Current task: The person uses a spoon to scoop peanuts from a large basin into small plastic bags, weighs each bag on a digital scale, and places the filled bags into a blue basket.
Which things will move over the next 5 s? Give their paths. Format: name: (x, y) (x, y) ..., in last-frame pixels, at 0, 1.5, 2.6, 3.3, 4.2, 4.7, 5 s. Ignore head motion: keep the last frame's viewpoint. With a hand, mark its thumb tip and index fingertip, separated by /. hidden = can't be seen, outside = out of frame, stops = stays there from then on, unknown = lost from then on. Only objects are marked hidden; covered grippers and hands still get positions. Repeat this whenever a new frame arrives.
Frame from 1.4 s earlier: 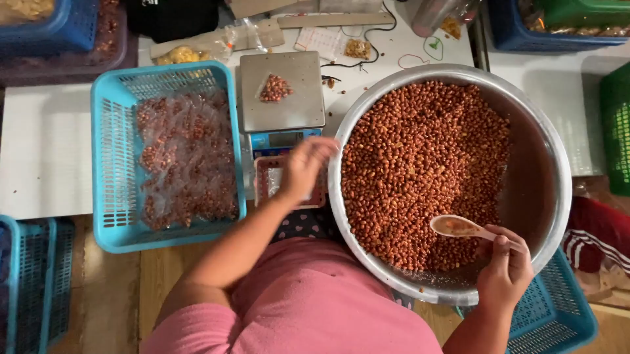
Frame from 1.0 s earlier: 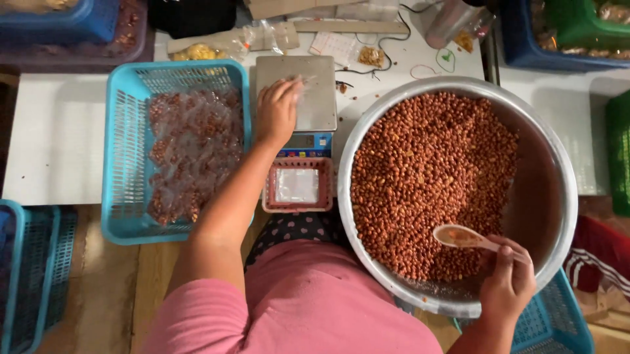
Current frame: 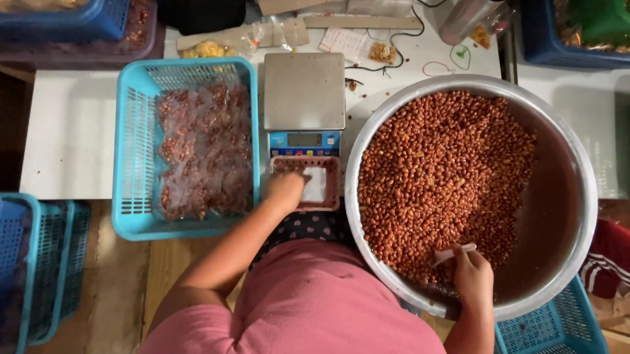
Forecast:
white plastic spoon: (451, 255) (477, 234) (461, 255) (478, 236) (486, 217) (523, 239) (519, 243)
small clear peanut bag: hidden (326, 169) (325, 118) (304, 109) stops
small clear peanut bag: hidden hidden hidden (307, 179) (418, 222) (328, 90) (297, 80)
left hand: (308, 180)/(301, 179) (319, 165)/(331, 169) (338, 117)/(338, 114) (301, 191)/(304, 180) (421, 244)/(424, 220) (342, 89)/(345, 87) (319, 117)/(315, 116)
right hand: (456, 247)/(451, 267) (509, 236)/(494, 230) (470, 250)/(458, 265) (508, 238)/(491, 233) (519, 217)/(499, 211) (561, 246)/(543, 239) (557, 253)/(539, 243)

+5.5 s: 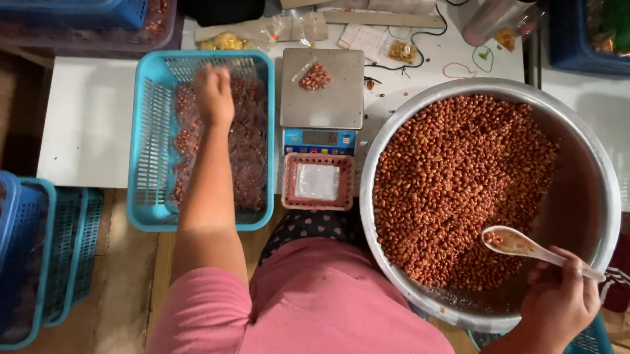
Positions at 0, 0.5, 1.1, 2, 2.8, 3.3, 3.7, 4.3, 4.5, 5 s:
white plastic spoon: (534, 250) (461, 269) (490, 242) (510, 220) (520, 240) (510, 232) (517, 230) (533, 250) (536, 252) (548, 265)
small clear peanut bag: (313, 77) (313, 77) (313, 77) (313, 77) (351, 98) (425, 230) (424, 224) (313, 91) (342, 100) (424, 213)
small clear peanut bag: hidden hidden (347, 169) (441, 227) (322, 100) stops
left hand: (223, 72)/(225, 72) (301, 126)/(301, 112) (320, 162)/(339, 160) (433, 246)/(448, 223) (351, 87)/(349, 70) (415, 250)/(448, 221) (423, 227)/(438, 224) (340, 106)/(312, 75) (351, 98)/(344, 78) (422, 208)/(428, 190)
right hand: (575, 261)/(555, 251) (469, 262)/(450, 270) (520, 245)/(501, 239) (553, 224)/(530, 216) (561, 248)/(541, 240) (547, 247)/(526, 233) (559, 250)/(542, 234) (577, 268)/(559, 254) (583, 271)/(564, 258) (597, 288)/(575, 270)

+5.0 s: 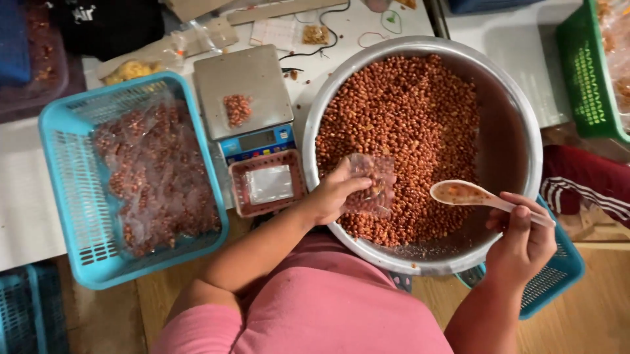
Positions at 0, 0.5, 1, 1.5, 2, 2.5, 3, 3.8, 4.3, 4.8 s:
white plastic spoon: (485, 199) (478, 198) (457, 201) (458, 197) (461, 212) (425, 204) (441, 180) (480, 187) (421, 207) (422, 193)
small clear peanut bag: (370, 185) (373, 203) (228, 85) (113, 107) hidden hidden hidden hidden hidden hidden
small clear peanut bag: (236, 109) (236, 109) (236, 109) (72, 126) hidden hidden hidden hidden hidden hidden
small clear peanut bag: hidden hidden hidden hidden hidden hidden (361, 190) (334, 143) (241, 104) (241, 104)
left hand: (368, 181)/(370, 163) (376, 184)/(387, 188) (266, 111)/(248, 89) (100, 96)/(101, 97) (256, 159)/(257, 152) (268, 183)/(267, 181) (366, 191)/(367, 196) (331, 142)/(340, 148) (275, 183)/(274, 171) (267, 159)/(276, 162)
right hand: (526, 206)/(508, 196) (517, 204)/(499, 195) (487, 200)/(474, 196) (489, 195)/(477, 189) (488, 213)/(480, 207) (439, 194)/(434, 209) (470, 170)/(454, 172) (509, 182)/(493, 180) (434, 196)/(427, 202) (444, 185)/(431, 186)

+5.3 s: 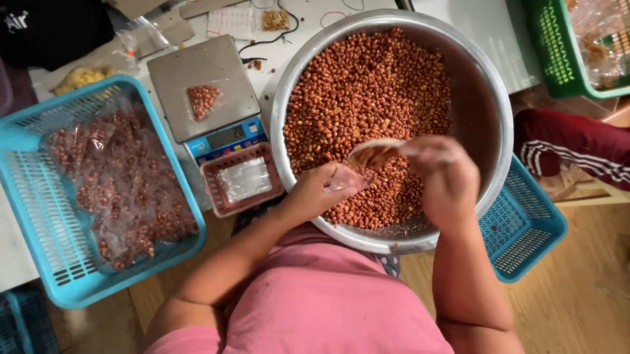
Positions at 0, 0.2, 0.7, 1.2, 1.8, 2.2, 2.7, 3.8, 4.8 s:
white plastic spoon: (399, 148) (394, 155) (443, 169) (432, 164) (444, 173) (427, 176) (421, 179) (397, 188) (435, 150)
small clear peanut bag: (203, 100) (203, 100) (228, 110) (255, 119) (334, 179) (298, 159) (195, 73) hidden hidden
small clear peanut bag: (346, 180) (346, 178) (199, 81) (184, 76) (184, 76) (184, 76) (189, 86) hidden hidden
left hand: (357, 192)/(353, 177) (357, 190)/(353, 163) (210, 78)/(204, 63) (237, 108)/(237, 102) (328, 156)/(345, 152) (289, 141)/(305, 150) (190, 80)/(190, 63) (253, 190)/(257, 177) (366, 193)/(368, 165)
right hand: (430, 145)/(414, 161) (417, 166)/(400, 166) (476, 173)/(464, 168) (464, 166)/(453, 161) (476, 175)/(465, 172) (453, 172)/(442, 172) (447, 175)/(436, 172) (404, 178)/(401, 193) (461, 168)/(443, 168)

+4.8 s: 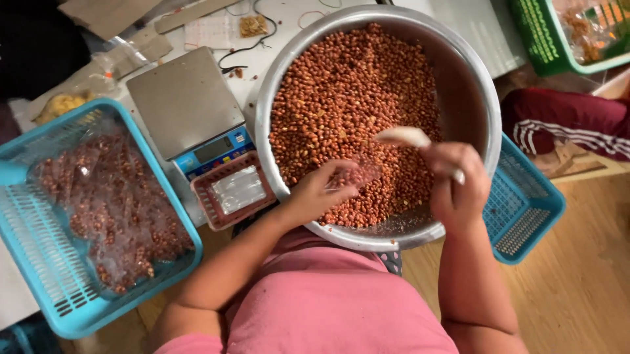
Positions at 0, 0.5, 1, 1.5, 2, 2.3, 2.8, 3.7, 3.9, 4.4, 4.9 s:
white plastic spoon: (418, 144) (398, 181) (392, 173) (392, 163) (391, 143) (372, 156) (410, 147) (398, 165) (400, 165) (417, 162) (414, 169)
small clear peanut bag: (354, 176) (234, 116) (195, 114) (195, 114) (195, 114) (195, 114) (195, 114) (313, 179) (339, 193) (239, 144) (178, 117)
small clear peanut bag: hidden hidden hidden hidden (333, 184) (340, 178) (247, 122) (170, 101) (170, 101) (170, 101) (175, 125)
left hand: (356, 192)/(355, 163) (233, 108)/(239, 104) (243, 183)/(242, 171) (232, 179)/(236, 175) (350, 196)/(347, 182) (344, 197)/(344, 179) (225, 114)/(251, 115) (324, 193)/(326, 164) (339, 215)/(349, 176) (244, 144)/(247, 137) (164, 117)/(159, 103)
right hand: (446, 159)/(428, 161) (401, 174)/(397, 183) (408, 160)/(400, 164) (409, 151)/(396, 154) (422, 132)/(405, 132) (395, 152)/(386, 161) (440, 136)/(424, 140) (421, 157)/(407, 157) (430, 161)/(414, 156) (448, 157)/(436, 154) (445, 160)/(431, 158)

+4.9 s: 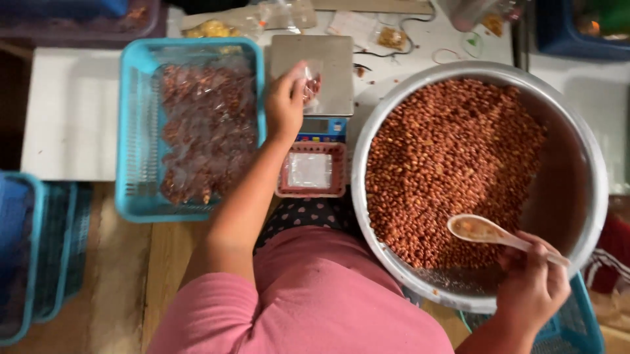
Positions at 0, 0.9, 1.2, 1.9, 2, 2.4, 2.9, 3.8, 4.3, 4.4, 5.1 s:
white plastic spoon: (500, 237) (437, 258) (458, 243) (509, 210) (490, 213) (462, 247) (458, 236) (527, 209) (526, 217) (511, 230) (495, 237)
small clear peanut bag: hidden hidden (313, 165) (436, 216) (439, 212) (400, 148) (316, 96) (316, 96) (316, 96) (316, 96) (343, 108)
small clear peanut bag: hidden hidden hidden hidden hidden hidden hidden (426, 207) (420, 192) (393, 132) (316, 72)
left hand: (300, 79)/(303, 66) (304, 181)/(306, 174) (309, 186)/(313, 171) (434, 228)/(436, 215) (434, 232)/(429, 218) (392, 136)/(395, 147) (317, 166)/(316, 156) (426, 220)/(428, 212) (422, 190)/(429, 198) (378, 118)/(402, 135) (325, 91)/(333, 91)
right hand: (540, 245)/(523, 236) (458, 247)/(449, 245) (475, 238)/(465, 241) (553, 221)/(530, 212) (509, 227)/(494, 223) (471, 244)/(472, 240) (480, 228)/(465, 236) (570, 214)/(544, 204) (557, 241)/(540, 226) (537, 242)/(527, 230) (523, 240)/(507, 234)

